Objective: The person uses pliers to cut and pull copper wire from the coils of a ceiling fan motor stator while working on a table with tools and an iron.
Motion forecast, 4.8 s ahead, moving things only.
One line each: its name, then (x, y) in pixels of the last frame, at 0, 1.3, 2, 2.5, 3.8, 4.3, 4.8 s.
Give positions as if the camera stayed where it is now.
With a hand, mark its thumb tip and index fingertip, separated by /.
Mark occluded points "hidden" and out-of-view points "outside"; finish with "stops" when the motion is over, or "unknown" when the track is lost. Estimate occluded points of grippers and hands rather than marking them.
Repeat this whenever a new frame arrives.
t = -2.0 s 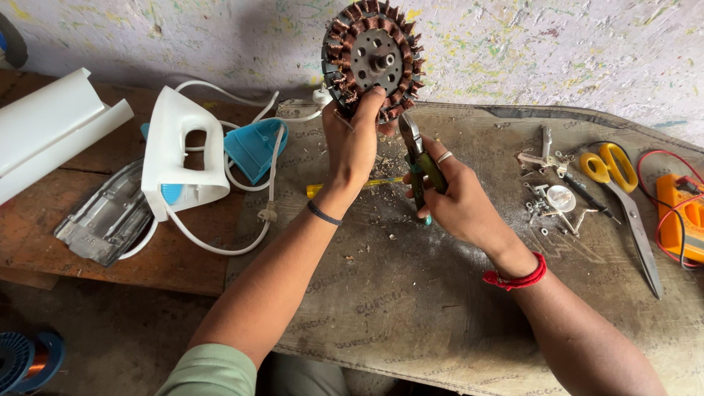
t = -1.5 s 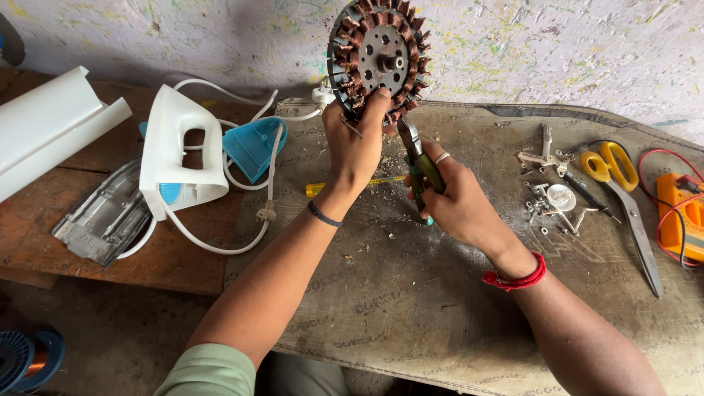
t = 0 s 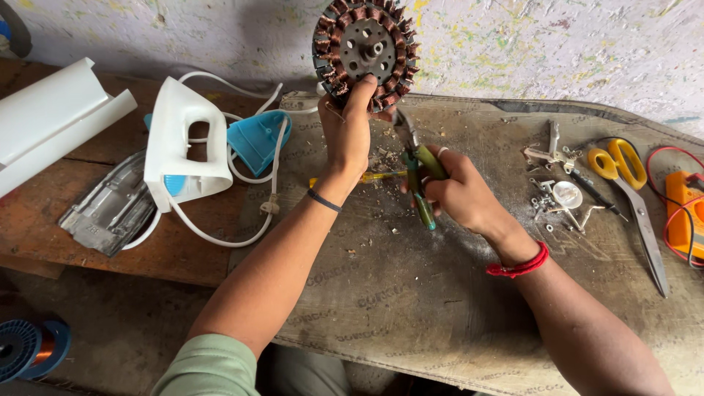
round fan motor stator with copper coils: (365, 52) (379, 57) (378, 58) (375, 52) (376, 57) stops
left hand: (370, 77)/(381, 78) (382, 86)/(383, 84) stops
right hand: (433, 193)/(410, 167) (432, 188)/(416, 173) (388, 189)/(411, 191) (383, 196)/(416, 201) (426, 189)/(406, 176) (421, 191)/(404, 181) (379, 194)/(406, 203)

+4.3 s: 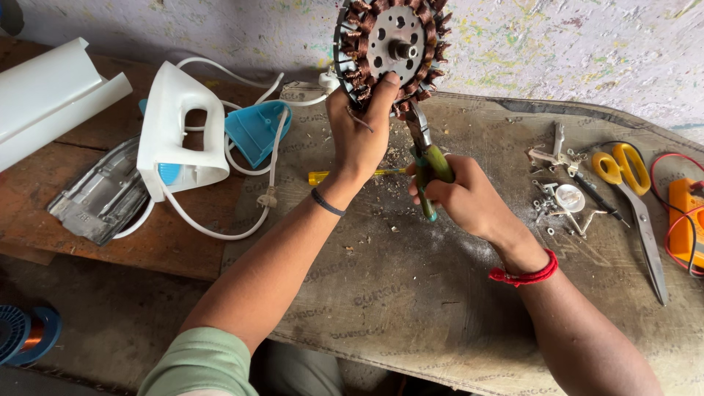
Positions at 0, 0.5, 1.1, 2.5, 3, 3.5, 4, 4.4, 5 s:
round fan motor stator with copper coils: (392, 51) (391, 51) (381, 51) (393, 52) (382, 54) (396, 104) (408, 111) stops
green-handled cutting pliers: (426, 153) (430, 156) (447, 142) (439, 140) (438, 140) (469, 193) (550, 157) (541, 176) (539, 167)
left hand: (390, 80)/(394, 84) (390, 80)/(393, 81) (384, 77)/(388, 83) (392, 78)/(396, 82) (386, 77)/(394, 86) (407, 107)/(395, 138) (393, 70)/(365, 117) (325, 59)/(338, 62) (326, 65)/(340, 58)
right hand: (429, 190)/(410, 179) (384, 192)/(412, 202) (428, 163)/(428, 155) (426, 155)/(434, 155) (450, 153)/(447, 153) (458, 200)/(451, 205) (491, 149)/(503, 161) (481, 160)/(496, 141) (484, 134)/(482, 133)

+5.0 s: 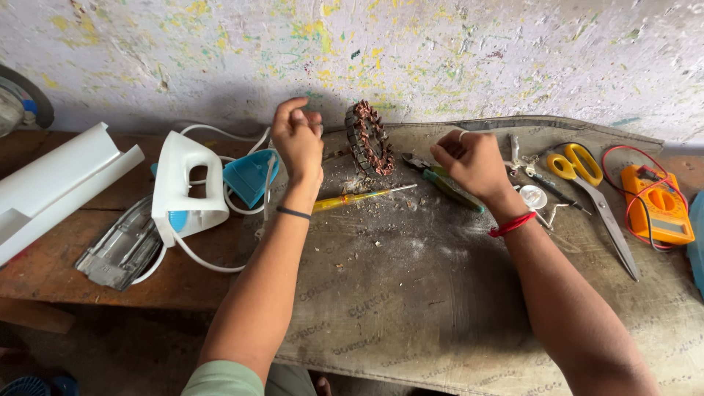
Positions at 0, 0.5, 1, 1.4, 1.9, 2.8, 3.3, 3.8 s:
left hand: (299, 115)/(310, 107) (293, 107)/(313, 113) (296, 108)/(317, 121) (310, 122)/(317, 117) (334, 122)/(336, 126) (375, 119)/(367, 155) (371, 119)/(368, 137) (374, 127)/(370, 147)
right hand: (436, 149)/(436, 148) (431, 149)/(433, 148) (429, 151)/(428, 151) (433, 147)/(434, 147) (430, 145)/(432, 149) (420, 157)/(421, 154) (417, 159)/(419, 151) (391, 176)/(389, 164)

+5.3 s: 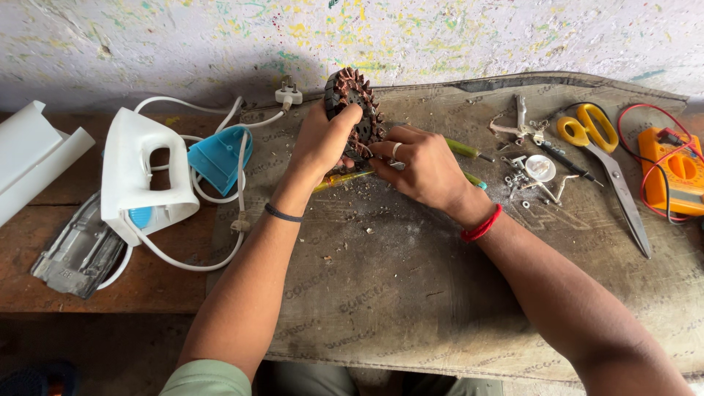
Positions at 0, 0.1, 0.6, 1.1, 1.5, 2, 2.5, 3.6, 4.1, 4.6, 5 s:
round fan motor stator with copper coils: (354, 114) (355, 115) (354, 115) (352, 112) (352, 114) (352, 113) (331, 76) (315, 68) (321, 73) (326, 76) (331, 75)
green-handled cutting pliers: (454, 154) (454, 154) (454, 154) (430, 145) (434, 152) (431, 157) (434, 125) (413, 101) (411, 103) (409, 109) (410, 116)
left hand: (358, 110)/(354, 123) (358, 109)/(354, 123) (355, 113)/(351, 126) (363, 122)/(355, 126) (360, 122)/(353, 135) (357, 123)/(351, 137) (332, 94)/(350, 93) (327, 96)/(338, 80) (331, 98)/(341, 88) (336, 102)/(338, 98) (340, 105)/(341, 100)
right hand: (374, 165)/(372, 151) (376, 167)/(372, 152) (426, 129)/(430, 118) (425, 156)/(439, 135) (422, 157)/(442, 134) (419, 167)/(437, 145) (441, 105)/(431, 108) (440, 123)/(425, 78) (429, 120)/(423, 78) (433, 122)/(419, 83) (441, 128)/(423, 101)

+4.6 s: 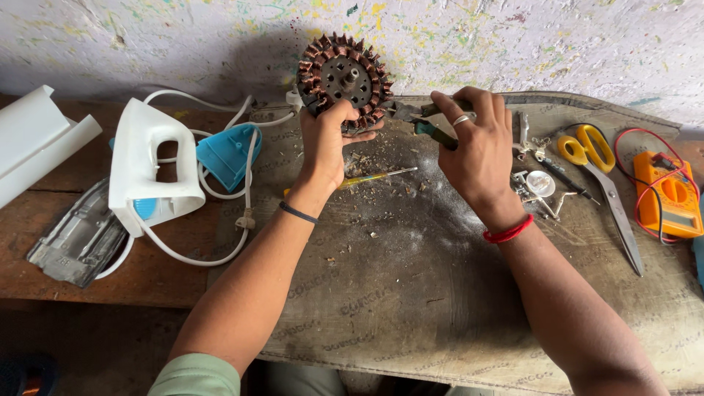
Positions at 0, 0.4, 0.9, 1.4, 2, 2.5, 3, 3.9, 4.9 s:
round fan motor stator with copper coils: (344, 82) (349, 82) (345, 79) (350, 83) (340, 79) (328, 76) (333, 75) (358, 75) (345, 83)
green-handled cutting pliers: (426, 119) (425, 126) (427, 120) (429, 125) (425, 121) (439, 114) (416, 133) (418, 145) (419, 136)
left hand: (352, 108)/(354, 105) (356, 111)/(357, 107) (353, 112)/(356, 107) (356, 115)/(359, 112) (348, 109)/(359, 102) (342, 100)/(355, 88) (348, 106)/(349, 93) (372, 120)/(366, 95) (356, 107)/(350, 98)
right hand: (445, 133)/(434, 95) (451, 140)/(436, 112) (447, 136)/(440, 96) (447, 138)/(439, 104) (444, 144)/(442, 104) (435, 151)/(424, 121) (431, 160)/(423, 119) (417, 165)/(418, 160) (437, 139)/(434, 124)

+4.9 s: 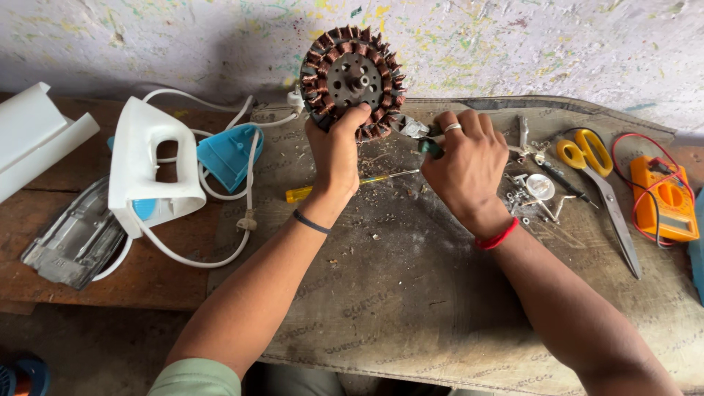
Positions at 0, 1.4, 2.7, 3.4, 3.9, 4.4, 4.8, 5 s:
round fan motor stator with copper coils: (352, 84) (350, 95) (379, 119) (388, 118) (383, 120) (384, 125) stops
green-handled cutting pliers: (426, 137) (462, 123) (469, 126) (457, 132) (532, 117) (510, 134) (505, 134) (500, 135)
left hand: (363, 108)/(357, 99) (360, 114)/(361, 114) (354, 81)/(340, 131) (364, 84)/(358, 109) (359, 87)/(358, 101) (361, 90)/(359, 103) (359, 91)/(355, 112) (359, 89)/(355, 107)
right hand: (443, 141)/(441, 126) (481, 130)/(476, 112) (481, 134)/(479, 114) (467, 137)/(466, 118) (506, 117)/(509, 99) (489, 129)/(491, 116) (486, 126)/(485, 121) (484, 129)/(483, 124)

